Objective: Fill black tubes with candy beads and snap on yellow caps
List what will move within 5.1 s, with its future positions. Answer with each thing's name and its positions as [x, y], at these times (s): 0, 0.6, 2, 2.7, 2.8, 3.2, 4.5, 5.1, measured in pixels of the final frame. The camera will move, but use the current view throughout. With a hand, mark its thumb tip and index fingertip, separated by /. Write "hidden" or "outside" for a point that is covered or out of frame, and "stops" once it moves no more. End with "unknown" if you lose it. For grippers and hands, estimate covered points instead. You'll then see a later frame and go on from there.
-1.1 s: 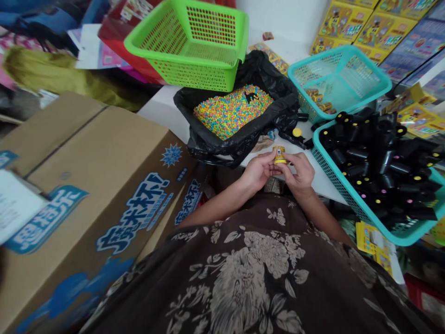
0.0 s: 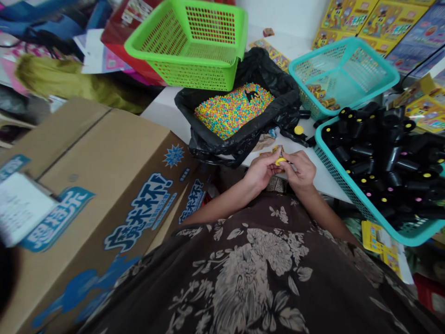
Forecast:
small candy tube with yellow label and cap: [280, 156] [280, 154] [281, 155] [281, 157] [283, 156] [281, 158] [282, 165] [282, 168]
left hand: [283, 148]/[281, 156] [282, 144]/[279, 153] [284, 149]/[279, 152] [282, 148]/[271, 157] [283, 151]/[271, 156] [286, 156]/[272, 147] [288, 157]/[280, 158] [287, 155]/[276, 160]
right hand: [280, 162]/[277, 156] [280, 160]/[278, 152] [282, 163]/[282, 156] [279, 165]/[284, 153] [283, 164]/[286, 151] [291, 158]/[288, 151] [287, 161]/[282, 157] [287, 162]/[281, 161]

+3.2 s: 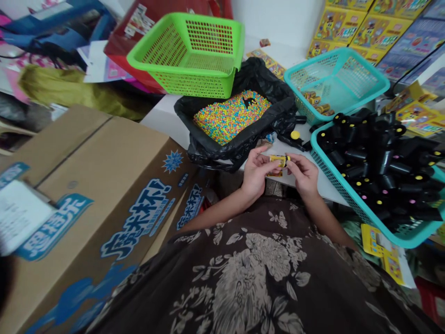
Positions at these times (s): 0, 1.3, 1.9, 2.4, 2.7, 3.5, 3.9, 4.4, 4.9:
small candy tube with yellow label and cap: [278, 162] [279, 169] [279, 172] [279, 173] [281, 171] [282, 164] stops
left hand: [283, 161]/[269, 152] [284, 162]/[277, 162] [283, 160]/[273, 165] [284, 163]/[273, 167] [286, 163]/[277, 164] [286, 159]/[281, 161] [285, 154]/[283, 158] stops
right hand: [287, 163]/[284, 156] [284, 165]/[279, 161] [284, 166]/[278, 166] [273, 178]/[277, 166] [274, 176]/[280, 164] [278, 174]/[281, 160] [280, 171]/[283, 158] [282, 169]/[280, 159] [283, 169]/[282, 159]

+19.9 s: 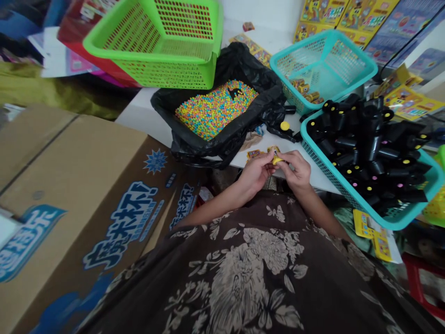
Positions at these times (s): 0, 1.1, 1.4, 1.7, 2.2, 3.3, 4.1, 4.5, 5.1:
left hand: [277, 148]/[276, 155] [281, 148]/[276, 156] [280, 147]/[276, 155] [282, 150]/[280, 157] [283, 151]/[278, 158] [282, 145]/[278, 157] [279, 144]/[280, 155] [282, 146]/[280, 157] [287, 168]/[280, 159]
right hand: [277, 163]/[275, 156] [280, 163]/[279, 159] [280, 163]/[277, 156] [282, 163]/[279, 160] [281, 163]/[275, 161] [279, 162]/[277, 157] [282, 159]/[280, 154] [283, 159]/[282, 156] [290, 159]/[285, 158]

